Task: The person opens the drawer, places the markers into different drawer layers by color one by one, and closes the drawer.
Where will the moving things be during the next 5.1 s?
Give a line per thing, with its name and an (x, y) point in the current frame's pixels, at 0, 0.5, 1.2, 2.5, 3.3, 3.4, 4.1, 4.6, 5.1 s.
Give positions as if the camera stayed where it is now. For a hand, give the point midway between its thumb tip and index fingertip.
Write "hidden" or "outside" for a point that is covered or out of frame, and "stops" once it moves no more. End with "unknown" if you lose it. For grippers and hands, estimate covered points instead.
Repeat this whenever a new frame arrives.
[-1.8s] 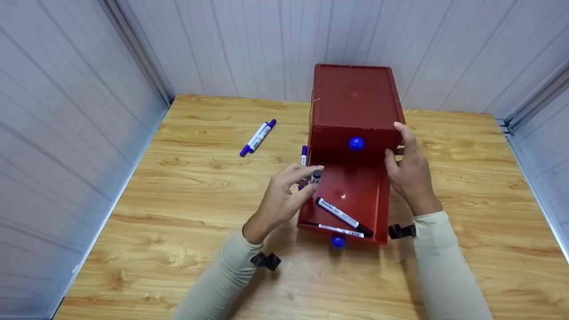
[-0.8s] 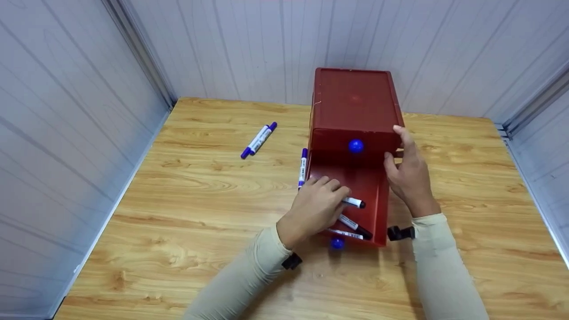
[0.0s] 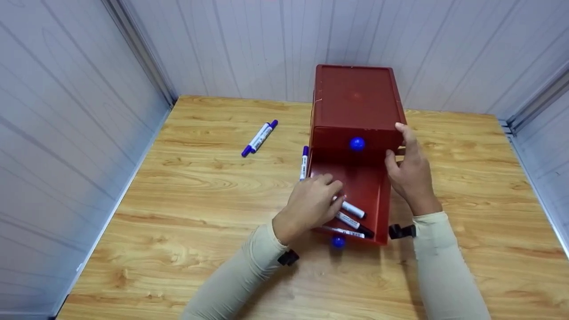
black-capped white marker: (349, 207) (345, 219) (353, 192) (353, 192) (353, 192) (353, 192) (353, 192) (353, 192) hidden
lower red drawer with blue knob: (346, 201) (346, 201) (346, 202) (350, 193) (352, 183) (352, 183) (352, 184) (352, 179) (351, 169)
left hand: (338, 194) (336, 229) (331, 238) (342, 219) (343, 197) (344, 197) (346, 214) (347, 201) (345, 179)

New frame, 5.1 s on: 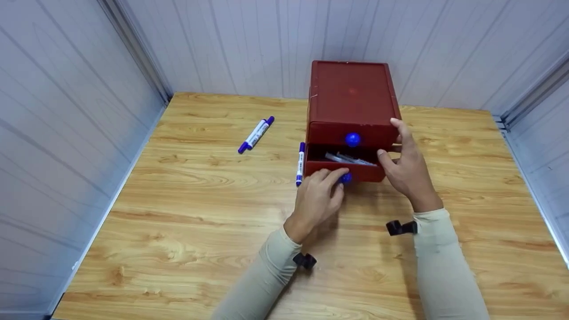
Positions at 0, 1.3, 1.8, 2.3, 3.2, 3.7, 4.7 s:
upper red drawer with blue knob: (353, 135) (353, 135) (353, 135) (352, 136) (354, 146) (352, 151) (352, 161)
left hand: (342, 175) (343, 164) (347, 148) (352, 141) (348, 162) (344, 171) (342, 192)

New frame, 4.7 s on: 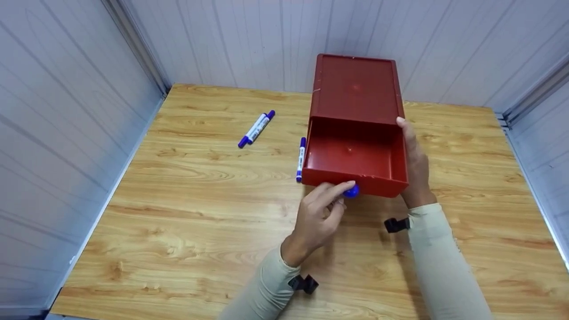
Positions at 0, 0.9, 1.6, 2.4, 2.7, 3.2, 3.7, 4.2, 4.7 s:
blue-capped white marker: (300, 159) (300, 159) (300, 159) (300, 159) (300, 155) (300, 156) (295, 159) (295, 162) (289, 146)
left hand: (345, 189) (330, 199) (276, 173) (298, 167) (298, 169) (297, 172) (293, 173) (290, 168) (285, 160)

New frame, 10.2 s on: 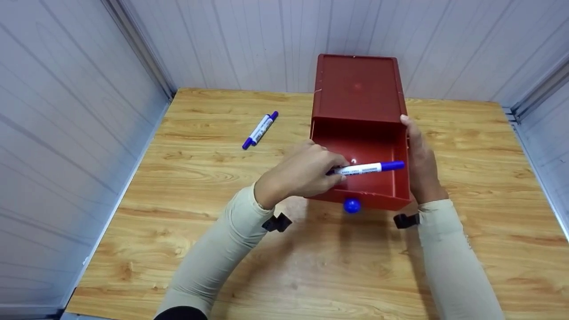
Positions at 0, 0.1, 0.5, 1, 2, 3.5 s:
blue-capped white marker: (366, 168) (365, 172) (357, 180) (358, 183) hidden hidden
left hand: (341, 177) (339, 177) (339, 180) (343, 179) (311, 149) (254, 135)

